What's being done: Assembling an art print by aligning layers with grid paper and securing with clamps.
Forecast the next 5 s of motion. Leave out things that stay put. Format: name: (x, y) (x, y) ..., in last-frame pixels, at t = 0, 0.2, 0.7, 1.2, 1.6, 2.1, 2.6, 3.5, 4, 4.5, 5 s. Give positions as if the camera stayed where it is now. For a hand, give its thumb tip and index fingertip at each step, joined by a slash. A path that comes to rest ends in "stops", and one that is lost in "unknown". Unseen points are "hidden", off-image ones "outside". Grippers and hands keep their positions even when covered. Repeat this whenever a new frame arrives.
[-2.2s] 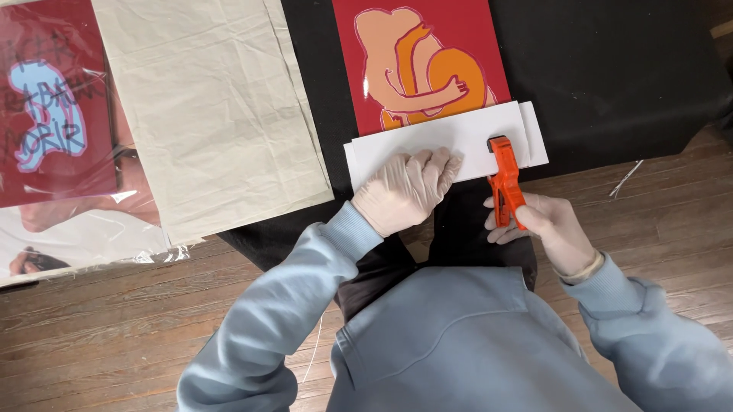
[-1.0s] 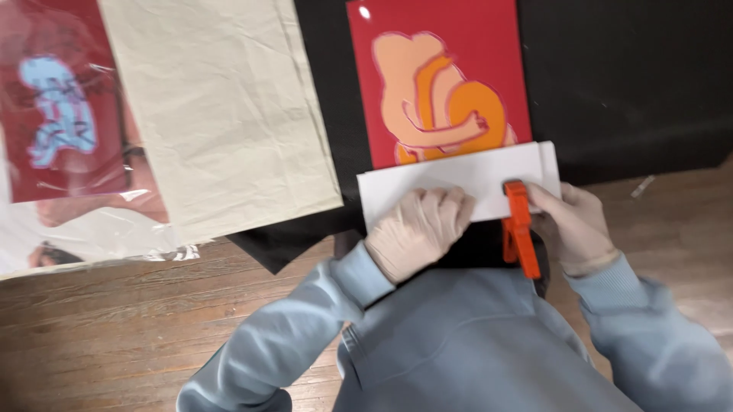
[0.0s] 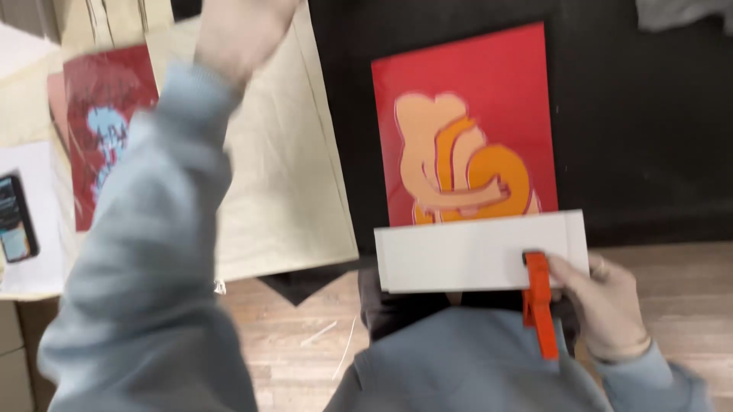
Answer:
orange spring clamp: hidden (318, 280) outside (409, 335) (407, 301) (416, 279) (495, 266) stops
white paper sheet: hidden hidden hidden hidden hidden hidden hidden outside outside outside (490, 25)
right hand: (557, 266)/(553, 262) (541, 247)/(533, 246) (542, 248)/(534, 242) (545, 246)/(538, 241) (540, 247)/(537, 243) (535, 246)/(533, 244) (545, 240)/(536, 237) outside outside outside outside

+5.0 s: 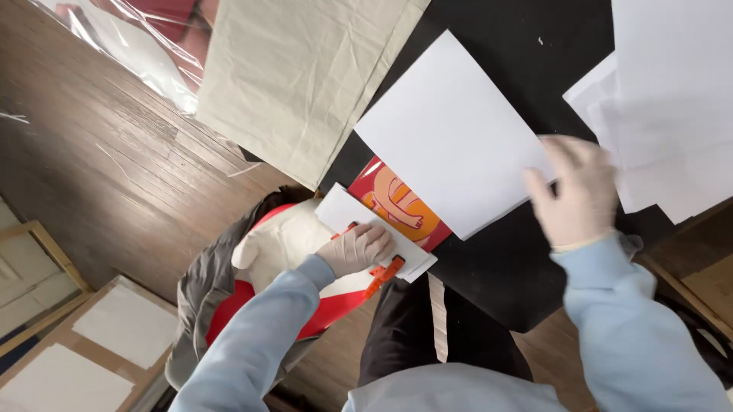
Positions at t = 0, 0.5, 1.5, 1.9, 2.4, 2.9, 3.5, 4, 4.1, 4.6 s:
white paper sheet: (456, 135) (452, 134) (438, 129) stops
gray cloth: hidden hidden hidden hidden (547, 235) (479, 169) (439, 115) (456, 123) (472, 136) (535, 197)
left hand: (379, 246)/(389, 235) (375, 252)/(386, 242) (407, 188)/(418, 162) (430, 164)/(435, 116) (422, 159)/(428, 117) (422, 160)/(425, 119) (429, 162)/(421, 124) (428, 162)/(423, 131) stops
right hand: (515, 172)/(529, 140) (442, 184)/(443, 131) (437, 185)/(435, 125) (441, 182)/(443, 127) (563, 224)/(563, 208) (472, 186)/(465, 161) (429, 114)/(414, 107) (442, 129)/(425, 122) (457, 144)/(439, 138) (516, 210)/(496, 201)

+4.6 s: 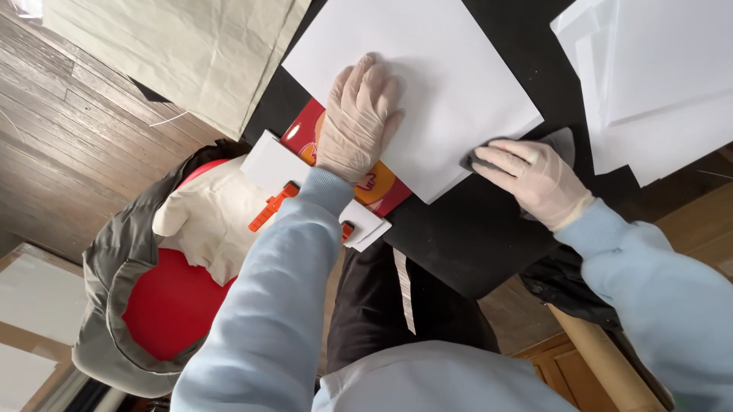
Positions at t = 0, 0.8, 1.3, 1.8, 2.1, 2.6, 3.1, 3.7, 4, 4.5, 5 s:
gray cloth: (527, 160) (391, 54) (433, 108) (456, 92) (532, 163) (575, 214) stops
left hand: (401, 112)/(399, 80) (400, 114)/(387, 84) (401, 116)/(389, 85) (401, 112)/(393, 84) (401, 110)/(392, 87) (386, 103)/(383, 88) (380, 116)/(374, 86) (332, 223)/(324, 211) (334, 217)/(331, 213) stops
right hand: (501, 174)/(478, 164) (396, 53)/(372, 32) (446, 115)/(422, 93) (434, 106)/(413, 78) (504, 171)/(481, 149) (488, 175)/(510, 141) (401, 173)/(410, 122) (432, 158)/(429, 131) (467, 121)/(508, 66) (474, 111)/(520, 59) (477, 111)/(524, 56)

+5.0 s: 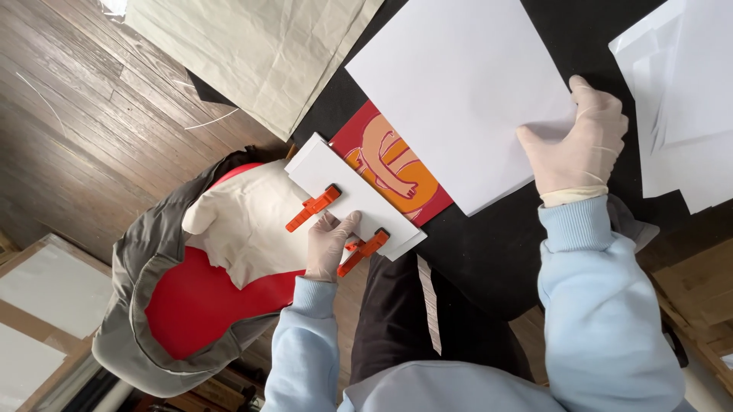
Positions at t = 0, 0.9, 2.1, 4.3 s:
white paper sheet: (466, 92) (404, 223) (438, 124) (468, 113)
right hand: (518, 132)/(571, 85) (524, 325)/(501, 301) (474, 185)/(493, 141) (407, 173)/(408, 132)

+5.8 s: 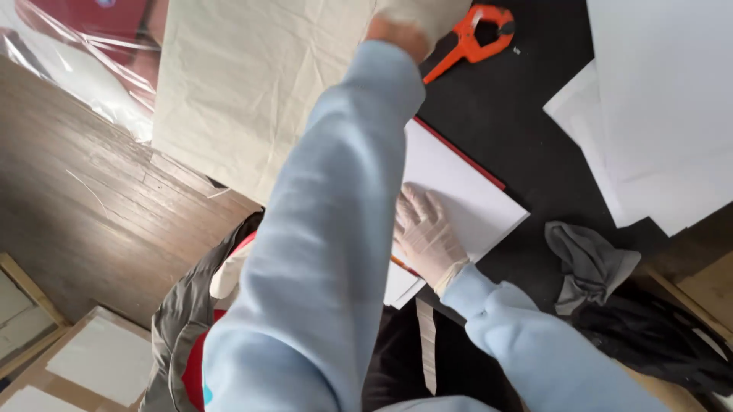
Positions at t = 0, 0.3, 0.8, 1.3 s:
white cardboard strip: (400, 286) (400, 286) (362, 263) (370, 263)
left hand: (447, 8)/(447, 6) (395, 42)/(355, 0) (304, 239)/(310, 234) (302, 241)/(311, 239)
right hand: (391, 244)/(384, 208) (394, 244)/(384, 205) (398, 256)/(388, 216) (406, 256)/(397, 214)

